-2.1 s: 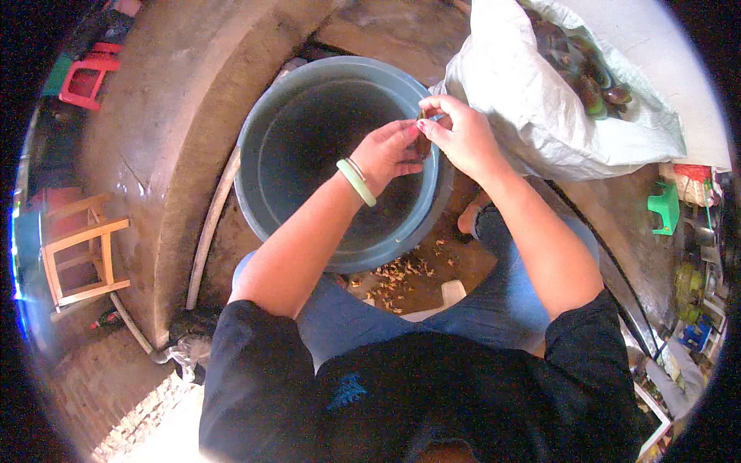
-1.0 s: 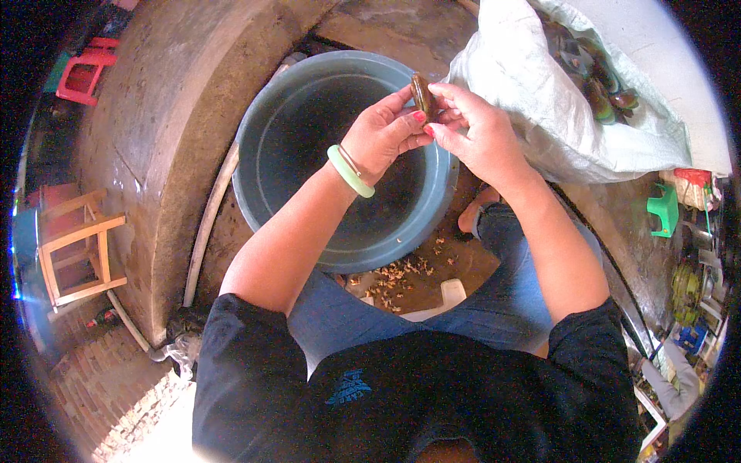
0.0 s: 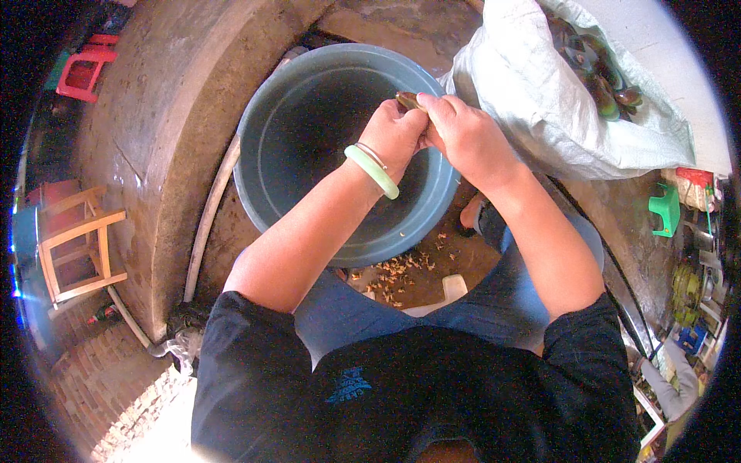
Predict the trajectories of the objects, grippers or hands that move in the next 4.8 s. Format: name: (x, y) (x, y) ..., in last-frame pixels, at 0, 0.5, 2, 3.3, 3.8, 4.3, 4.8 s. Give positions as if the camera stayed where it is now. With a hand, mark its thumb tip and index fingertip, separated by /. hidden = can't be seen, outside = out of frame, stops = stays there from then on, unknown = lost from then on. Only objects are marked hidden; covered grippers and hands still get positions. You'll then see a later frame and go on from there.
green-brown mussel: (410, 102) (403, 93) (405, 90) (420, 104) (425, 102) stops
left hand: (429, 114)/(430, 118) (419, 102)/(427, 102) (416, 102)/(416, 85) (425, 115)/(431, 114) (422, 98)/(442, 99) (427, 102)/(443, 83) (421, 103)/(443, 94)
right hand: (427, 126)/(427, 98) (424, 109)/(422, 84) (437, 100)/(430, 90) (441, 119)/(439, 112) (439, 115)/(441, 106) (442, 110)/(445, 102) (450, 112)/(451, 111)

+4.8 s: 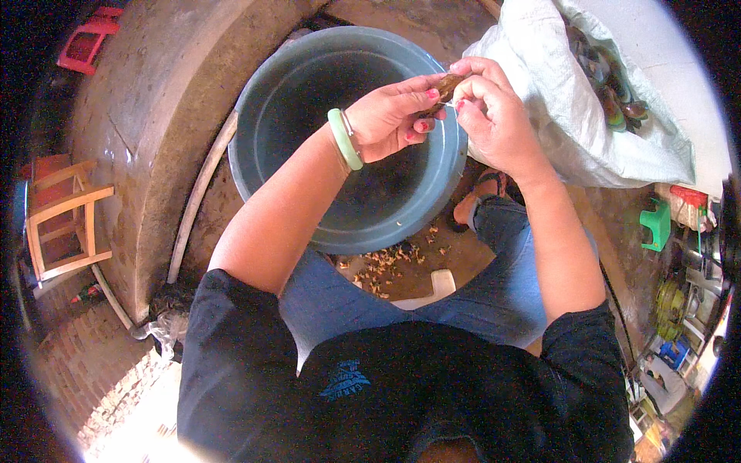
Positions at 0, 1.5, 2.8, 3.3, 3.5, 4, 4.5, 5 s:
green-brown mussel: hidden hidden hidden (408, 109) (418, 116) (425, 110) (435, 101) (437, 101)
left hand: (434, 92)/(455, 86) (322, 153)/(317, 142) (372, 196)/(372, 187) (400, 95)/(406, 94) (404, 101)/(417, 102) (416, 96)/(432, 86) (429, 104)/(437, 91) (435, 110)/(447, 91)
right hand: (461, 104)/(462, 102) (458, 234)/(461, 233) (457, 228)/(459, 229) (447, 154)/(450, 147) (429, 135)/(431, 103) (438, 120)/(439, 88) (437, 127)/(440, 91) (443, 129)/(442, 92)

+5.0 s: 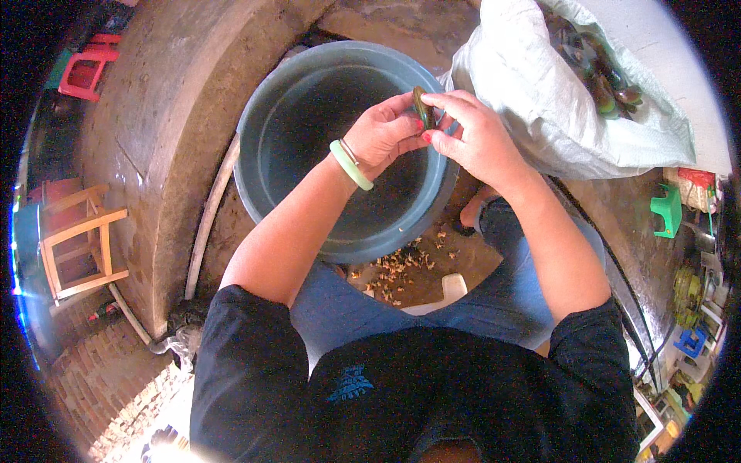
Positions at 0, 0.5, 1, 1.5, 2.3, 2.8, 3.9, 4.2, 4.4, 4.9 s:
left hand: (422, 119)/(434, 98) (422, 125)/(423, 93) (429, 130)/(416, 111) (429, 120)/(423, 101) (417, 113)/(414, 89) (429, 125)/(419, 85) (427, 120)/(433, 97) (433, 114)/(446, 100) (433, 121)/(447, 102) (420, 114)/(440, 111)
right hand: (432, 137)/(428, 100) (432, 140)/(425, 101) (430, 151)/(421, 111) (433, 134)/(429, 99) (443, 121)/(432, 101) (440, 124)/(433, 119) (440, 130)/(442, 121) (441, 120)/(442, 115) (444, 120)/(447, 118) (480, 94)/(473, 95)

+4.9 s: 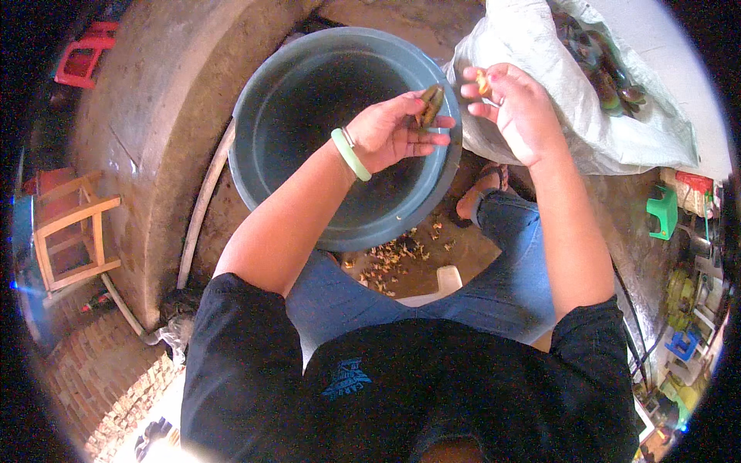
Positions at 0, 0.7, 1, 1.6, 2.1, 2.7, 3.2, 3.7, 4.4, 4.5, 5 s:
green-brown mussel: hidden hidden hidden hidden hidden (411, 143) (418, 113) (420, 87) (419, 92) (414, 87) (409, 79)
left hand: (422, 100)/(442, 99) outside (356, 94)/(354, 101) (400, 159)/(386, 151) (403, 154)/(402, 163) (403, 132)/(412, 135) (389, 96)/(412, 101) (391, 87)/(395, 84) (409, 108)/(424, 86) (403, 103)/(421, 82) (418, 97)/(412, 66)
right hand: (485, 82)/(477, 83) (446, 216)/(454, 205) (453, 189)/(459, 177) (452, 183)/(455, 179) (444, 187)/(453, 176) (444, 189)/(453, 175) (425, 123)/(426, 101) (425, 109)/(439, 84) (440, 115)/(445, 91) (441, 111)/(443, 86) (435, 106)/(431, 91)

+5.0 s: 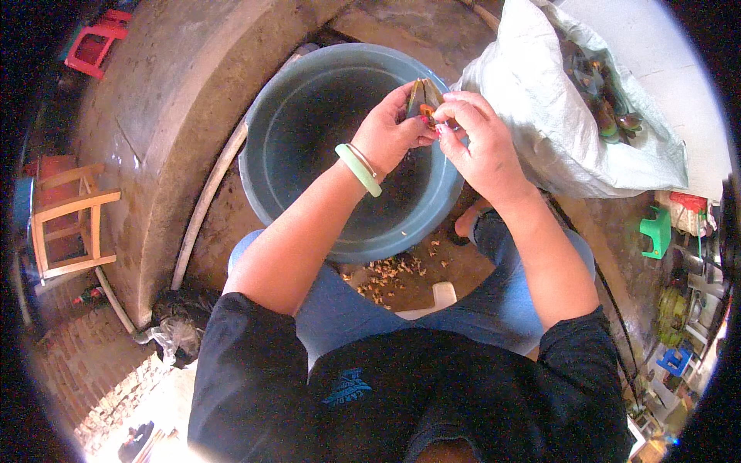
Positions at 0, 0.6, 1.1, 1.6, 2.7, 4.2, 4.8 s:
green-brown mussel: (424, 102) (426, 106) (435, 113) (437, 119) (436, 129) hidden hidden
left hand: (430, 120)/(426, 88) (431, 124)/(422, 89) (430, 104)/(447, 99) (432, 110)/(448, 100) (438, 118)/(453, 115) (381, 26)/(389, 38) (414, 175)/(397, 166)
right hand: (447, 129)/(444, 116) (445, 130)/(443, 116) (449, 125)/(448, 115) (459, 122)/(455, 125) (455, 127)/(453, 127) (460, 208)/(465, 198) (454, 208)/(458, 201)

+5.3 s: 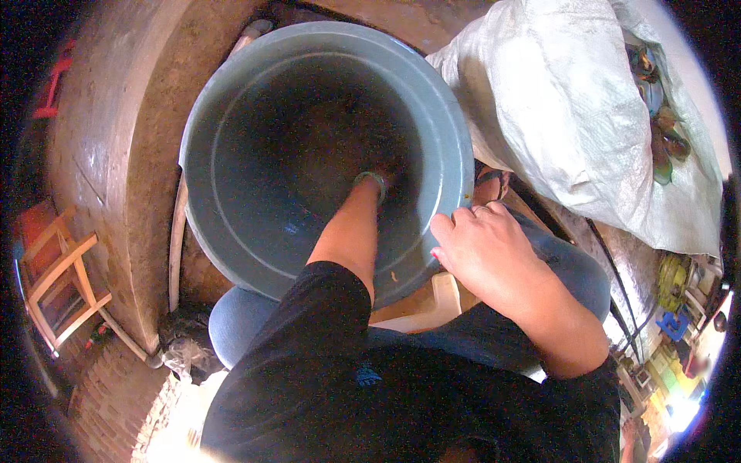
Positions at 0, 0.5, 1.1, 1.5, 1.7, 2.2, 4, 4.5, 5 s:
green-brown mussel: hidden hidden (390, 151) (402, 143) (419, 110) (397, 100) (409, 133) (415, 136) (415, 139)
handful of dark mussels: hidden hidden (388, 118) (344, 137) (367, 135) (380, 151) (372, 196) (380, 194) (380, 193)
left hand: (404, 162)/(393, 147) (394, 180)/(384, 179) (370, 109)/(403, 116) (317, 107)/(352, 117) (351, 98)/(366, 103) (362, 103)/(384, 102) (391, 160)/(418, 129) (408, 157)/(422, 138) (411, 164)/(422, 142)
right hand: (444, 250)/(453, 231) (443, 246)/(452, 234) (433, 189)/(440, 155) (386, 167)/(396, 128) (403, 131)/(415, 92) (411, 107)/(425, 101) (451, 139)/(435, 112) (445, 154)/(438, 143) (441, 163)/(442, 155)

